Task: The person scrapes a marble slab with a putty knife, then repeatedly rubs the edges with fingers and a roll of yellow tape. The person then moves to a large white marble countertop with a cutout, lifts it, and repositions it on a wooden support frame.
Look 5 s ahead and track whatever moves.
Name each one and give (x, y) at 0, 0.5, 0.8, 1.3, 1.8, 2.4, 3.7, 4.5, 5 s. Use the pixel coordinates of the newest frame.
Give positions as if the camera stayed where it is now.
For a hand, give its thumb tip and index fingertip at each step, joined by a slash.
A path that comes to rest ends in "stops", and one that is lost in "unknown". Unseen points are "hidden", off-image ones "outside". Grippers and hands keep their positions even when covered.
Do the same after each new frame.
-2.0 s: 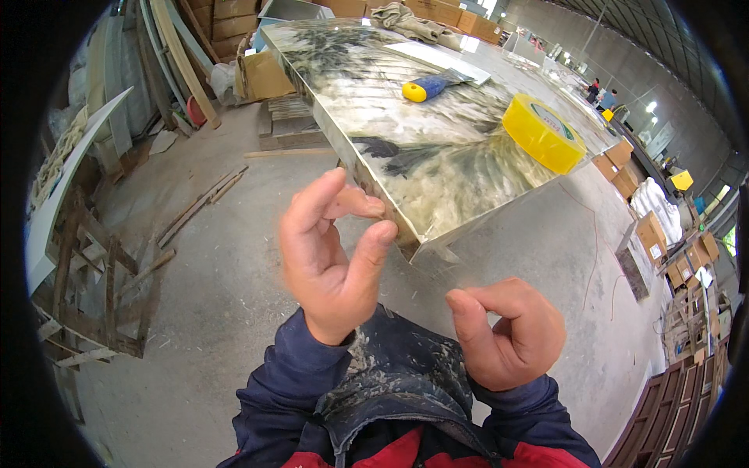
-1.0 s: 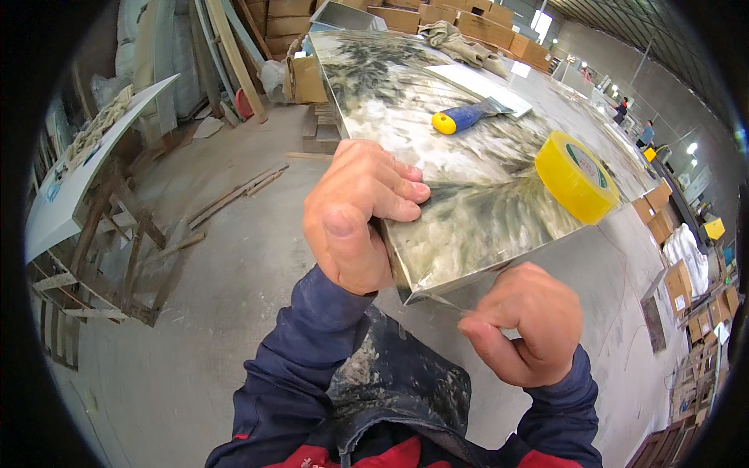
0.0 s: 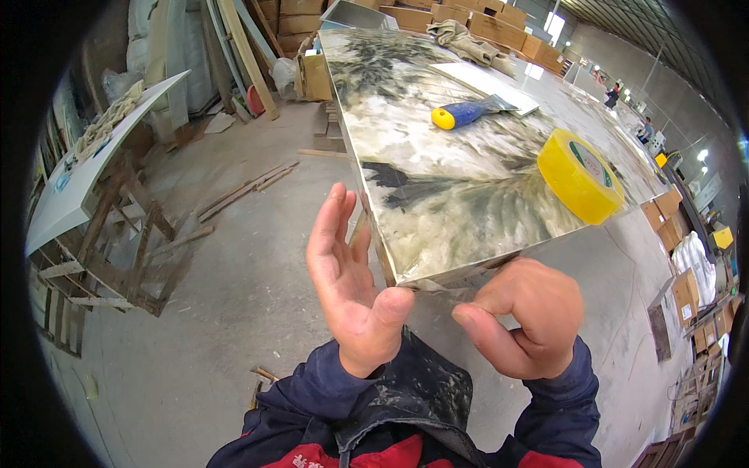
clear tape strip: (424, 290) (432, 282) (447, 278) (418, 279) stops
left hand: (411, 298)/(324, 196) (431, 286)/(322, 196) (448, 269)/(336, 198) (434, 311)/(401, 234) (308, 329)/(373, 272) (288, 324)/(370, 271) (334, 217)/(376, 185) (364, 269)/(394, 244) (389, 268)/(402, 233)
right hand: (453, 314)/(478, 319) (451, 299)/(478, 300) (504, 279)/(526, 284) (515, 355)/(531, 358) (473, 340)/(487, 339) (466, 328)/(480, 330) (406, 337)/(402, 316) (499, 267)/(510, 229) (601, 232)/(618, 185)

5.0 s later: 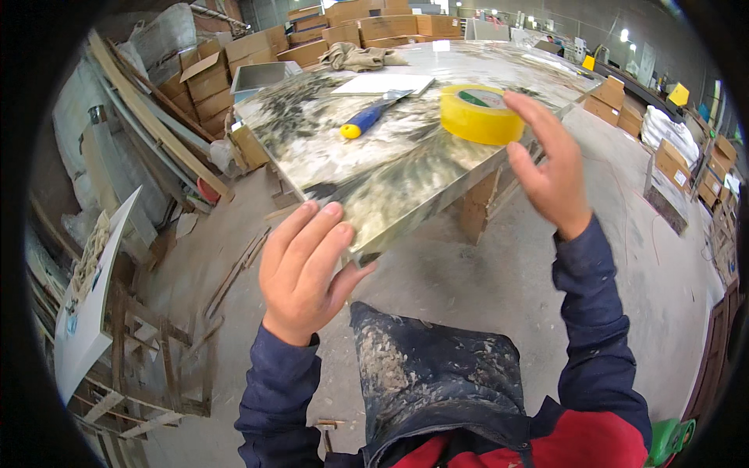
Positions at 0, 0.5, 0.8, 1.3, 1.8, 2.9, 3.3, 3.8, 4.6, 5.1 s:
yellow tape roll: (481, 113) (482, 120) (495, 132) (458, 83) (292, 34) (294, 89) (288, 81) stops
left hand: (362, 261)/(349, 225) (370, 287)/(375, 258) (390, 313)/(391, 269) (281, 457)/(289, 443) (138, 208)/(160, 229) (248, 111)/(263, 103) (263, 123)/(268, 108) (272, 108)/(266, 94) (253, 90)/(264, 98) (245, 94)/(261, 102)
right hand: (520, 146)/(511, 102) (521, 151)/(503, 121) (520, 177)/(510, 144) (470, 116)/(475, 100) (284, 44)/(300, 41) (280, 116)/(290, 101) (261, 121)/(267, 107) (262, 129)/(256, 107) (256, 123)/(254, 106) (251, 122)/(253, 108)

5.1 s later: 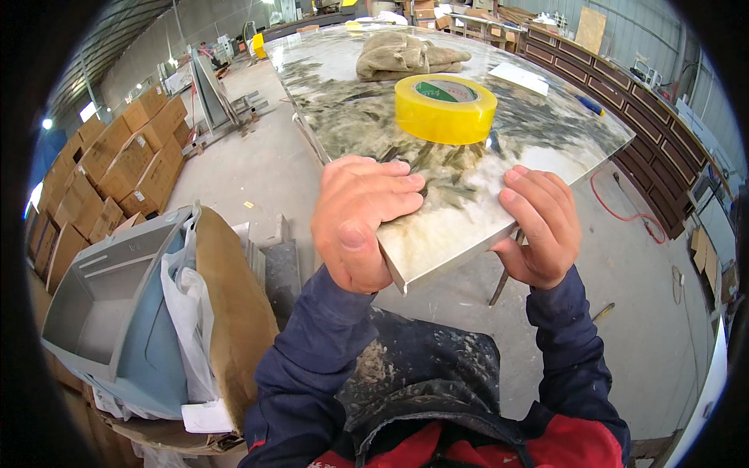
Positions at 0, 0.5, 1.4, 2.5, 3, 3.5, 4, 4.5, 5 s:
yellow tape roll: (445, 109) (445, 109) (445, 109) (445, 109) (445, 109) (445, 109) (444, 124) (544, 152) (668, 321)
left hand: (361, 229)/(410, 203) (356, 238)/(409, 205) (343, 242)/(402, 206) (258, 246)/(330, 192) (256, 244)/(322, 193) (330, 248)/(382, 216) (384, 124)/(379, 94) (289, 177)/(277, 166) outside
right hand: (481, 243)/(505, 190) (486, 240)/(508, 189) (450, 292)/(414, 270) (513, 224)/(539, 206) (500, 229)/(525, 210) (541, 165)/(531, 104) (461, 158)/(459, 125) (538, 212)/(537, 131) (620, 441)/(630, 453)

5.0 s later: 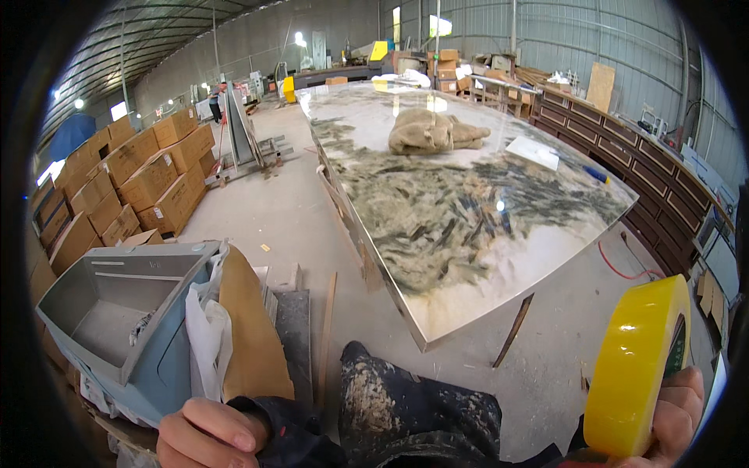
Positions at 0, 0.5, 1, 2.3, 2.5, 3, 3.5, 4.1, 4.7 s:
yellow tape roll: (638, 365) (592, 315) (515, 195) (524, 195) stops
clear tape strip: hidden hidden hidden (433, 356) (431, 351) (432, 348) (434, 350) (447, 345) (444, 341)
left hand: outside outside outside (399, 329)/(369, 260) (403, 319)/(368, 245) (410, 313)/(378, 250) (384, 278)/(341, 232) (360, 280)/(423, 263) (440, 346)/(401, 318)
right hand: (605, 467)/outside (599, 380)/(609, 378) (517, 210)/(525, 205) (471, 380)/(475, 382) (464, 379)/(470, 379) (460, 379)/(469, 378) (460, 377)/(469, 374) (470, 362)/(476, 354) (469, 352)/(478, 345)

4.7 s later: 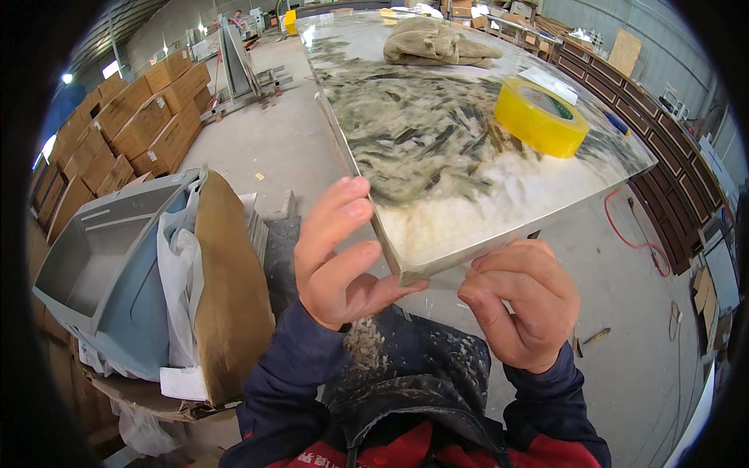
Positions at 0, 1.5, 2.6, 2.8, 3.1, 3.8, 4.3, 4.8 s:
clear tape strip: (431, 275) (429, 274) (429, 273) (431, 272) (442, 264) (432, 261) stops
left hand: (427, 281)/(375, 239) (460, 289)/(386, 147) (457, 291)/(358, 164) (436, 322)/(349, 164) (427, 283)/(339, 168) (495, 253)/(347, 187) (415, 266)/(375, 217) (393, 243)/(348, 149)
right hand: (461, 293)/(473, 286) (465, 289)/(475, 280) (470, 285)/(479, 276) (471, 285)/(479, 274) (471, 282)/(477, 273) (546, 269)/(554, 276) (503, 274)/(515, 277) (497, 242)/(548, 201)

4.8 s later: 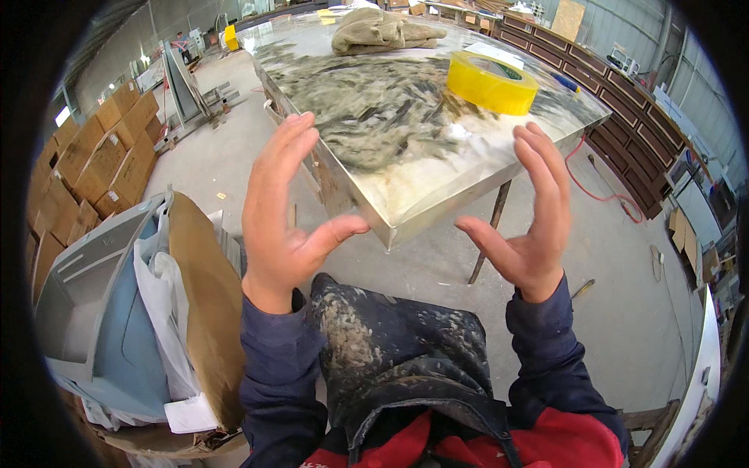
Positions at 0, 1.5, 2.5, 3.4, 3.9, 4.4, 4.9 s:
yellow tape roll: (491, 82) (491, 82) (491, 82) (477, 154) (594, 139) (643, 235) (583, 188)
left hand: (372, 219)/(314, 133) (352, 291)/(340, 141) (387, 248)/(367, 192) (378, 160)/(376, 143) (238, 321)/(224, 310) outside (227, 458)/(214, 439)
right hand: (472, 201)/(515, 151) (405, 296)/(388, 270) (549, 150)/(539, 103) (505, 251)/(509, 167) (568, 224)/(577, 180) (610, 400)/(639, 403) (581, 351)/(608, 347)

